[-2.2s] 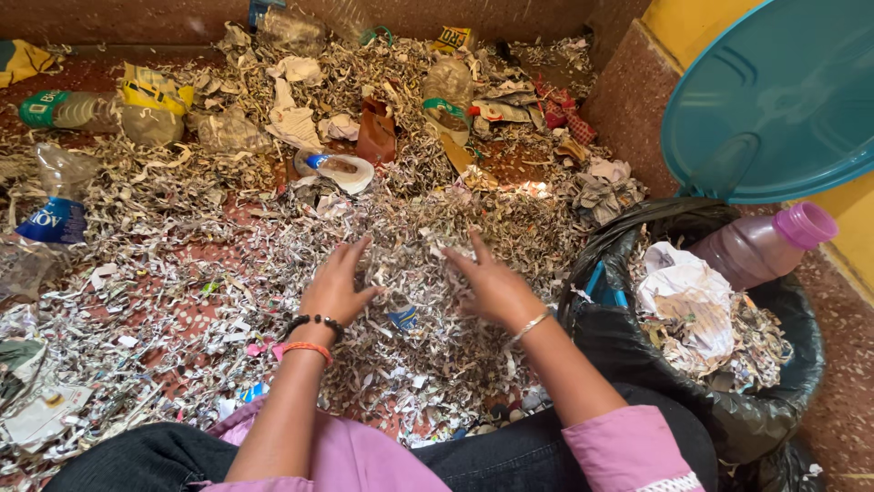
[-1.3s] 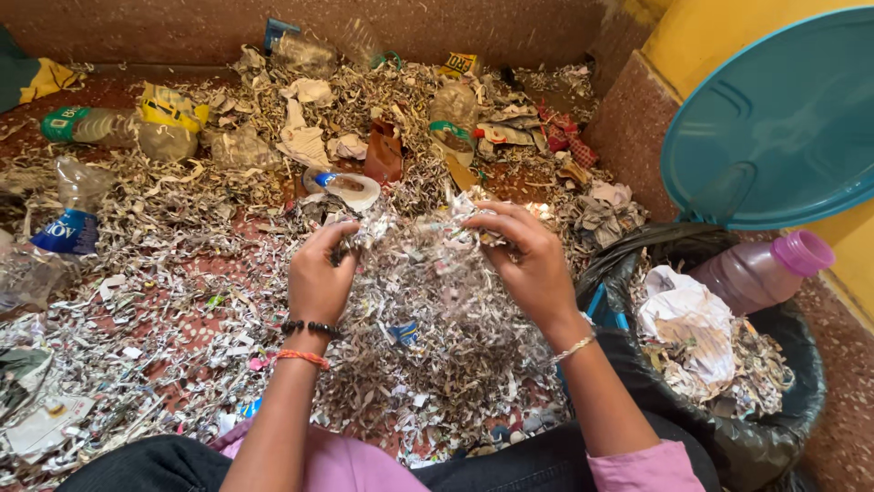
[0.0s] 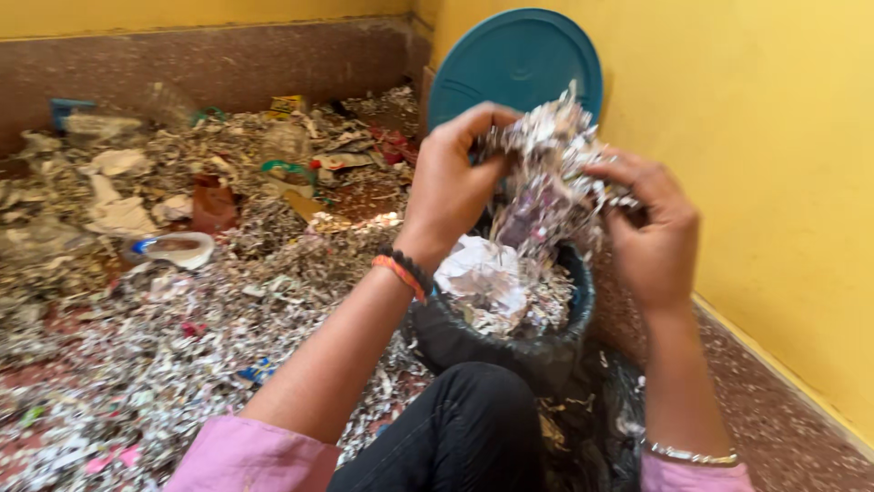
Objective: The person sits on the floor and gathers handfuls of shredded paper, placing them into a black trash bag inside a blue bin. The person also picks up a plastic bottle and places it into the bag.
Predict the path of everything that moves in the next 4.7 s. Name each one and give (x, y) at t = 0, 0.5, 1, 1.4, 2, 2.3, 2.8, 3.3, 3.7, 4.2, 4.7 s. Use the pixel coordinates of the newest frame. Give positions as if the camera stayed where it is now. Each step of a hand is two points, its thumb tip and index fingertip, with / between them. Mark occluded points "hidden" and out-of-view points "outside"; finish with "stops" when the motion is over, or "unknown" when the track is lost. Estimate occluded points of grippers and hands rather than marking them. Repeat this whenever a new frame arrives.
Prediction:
handful of shredded paper: (553, 161) (508, 282) (493, 299) (499, 277) stops
handful of shredded paper: hidden hidden hidden hidden hidden hidden (279, 298) (259, 301) (244, 288) (249, 321) (245, 324)
left hand: (505, 157)/(519, 128) (491, 319)/(496, 239) (467, 301)/(460, 263) (481, 319)/(466, 228) (325, 328)/(282, 233) (264, 340)/(203, 267) (278, 328)/(224, 274) (262, 333)/(232, 274) (193, 318)/(192, 295) (214, 356)/(181, 309) (191, 335)/(192, 311)
right hand: (604, 207)/(590, 170) (518, 324)/(516, 264) (509, 352)/(495, 278) (538, 317)/(518, 240) (346, 321)/(318, 248) (287, 314)/(279, 250) (287, 275)/(314, 213) (276, 321)/(262, 286) (295, 290)/(281, 264) (298, 329)/(291, 272) (313, 315)/(279, 297)

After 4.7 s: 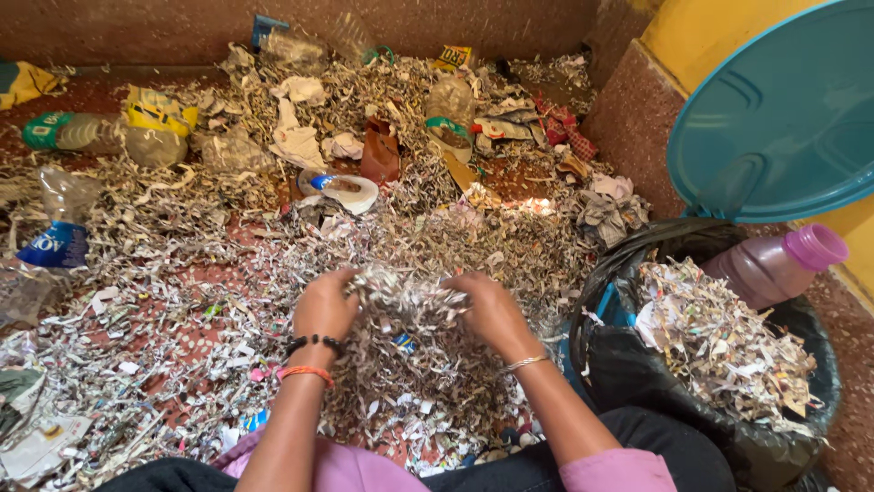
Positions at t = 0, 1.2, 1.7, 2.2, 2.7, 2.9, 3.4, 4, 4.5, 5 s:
handful of shredded paper: (406, 301) (404, 243) (404, 249) (403, 247) (398, 227) (399, 234) (638, 212) (728, 340) (706, 333) (698, 344)
left hand: (353, 295)/(357, 270) (311, 258)/(304, 216) (284, 254)/(306, 224) (285, 255)/(311, 229) (263, 257)/(267, 221) (269, 256)/(272, 216) (501, 213)/(541, 166) (690, 343)/(710, 239) (587, 338)/(575, 282) (484, 285)/(472, 286)
right hand: (472, 311)/(443, 282) (504, 275)/(499, 219) (509, 270)/(480, 228) (506, 265)/(478, 234) (517, 262)/(498, 222) (521, 260)/(503, 218) (751, 256)/(764, 215) (761, 396)/(796, 315) (653, 366)/(635, 320) (633, 380)/(614, 340)

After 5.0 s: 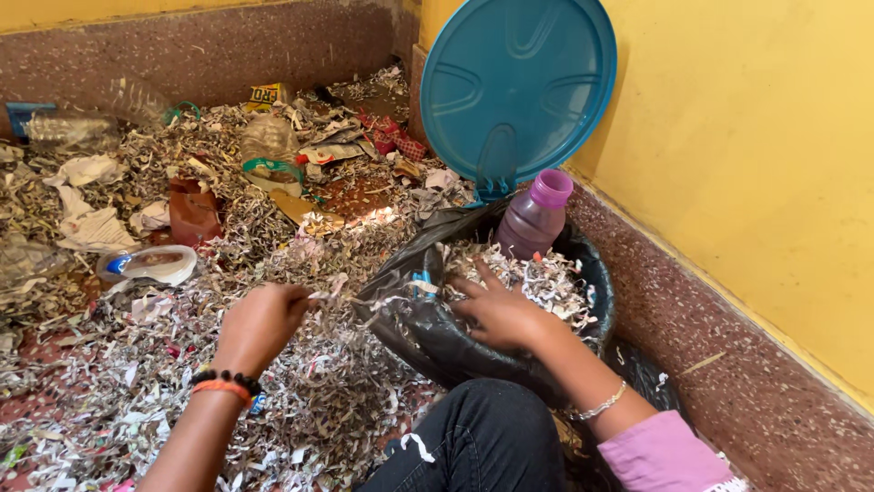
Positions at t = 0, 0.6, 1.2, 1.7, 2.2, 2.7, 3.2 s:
handful of shredded paper: (519, 287) (504, 292) (504, 292) (514, 290) (506, 294) (495, 292) (495, 292)
left hand: (314, 301)/(308, 305) (333, 316)/(316, 288) (443, 275)/(445, 280) (482, 317)/(477, 250) (479, 332)/(468, 261) (459, 332)/(438, 230) (288, 375)/(245, 267)
right hand: (474, 339)/(453, 308) (526, 308)/(497, 260) (507, 354)/(487, 320) (532, 338)/(505, 264) (523, 357)/(501, 267) (525, 333)/(498, 246) (321, 374)/(277, 309)

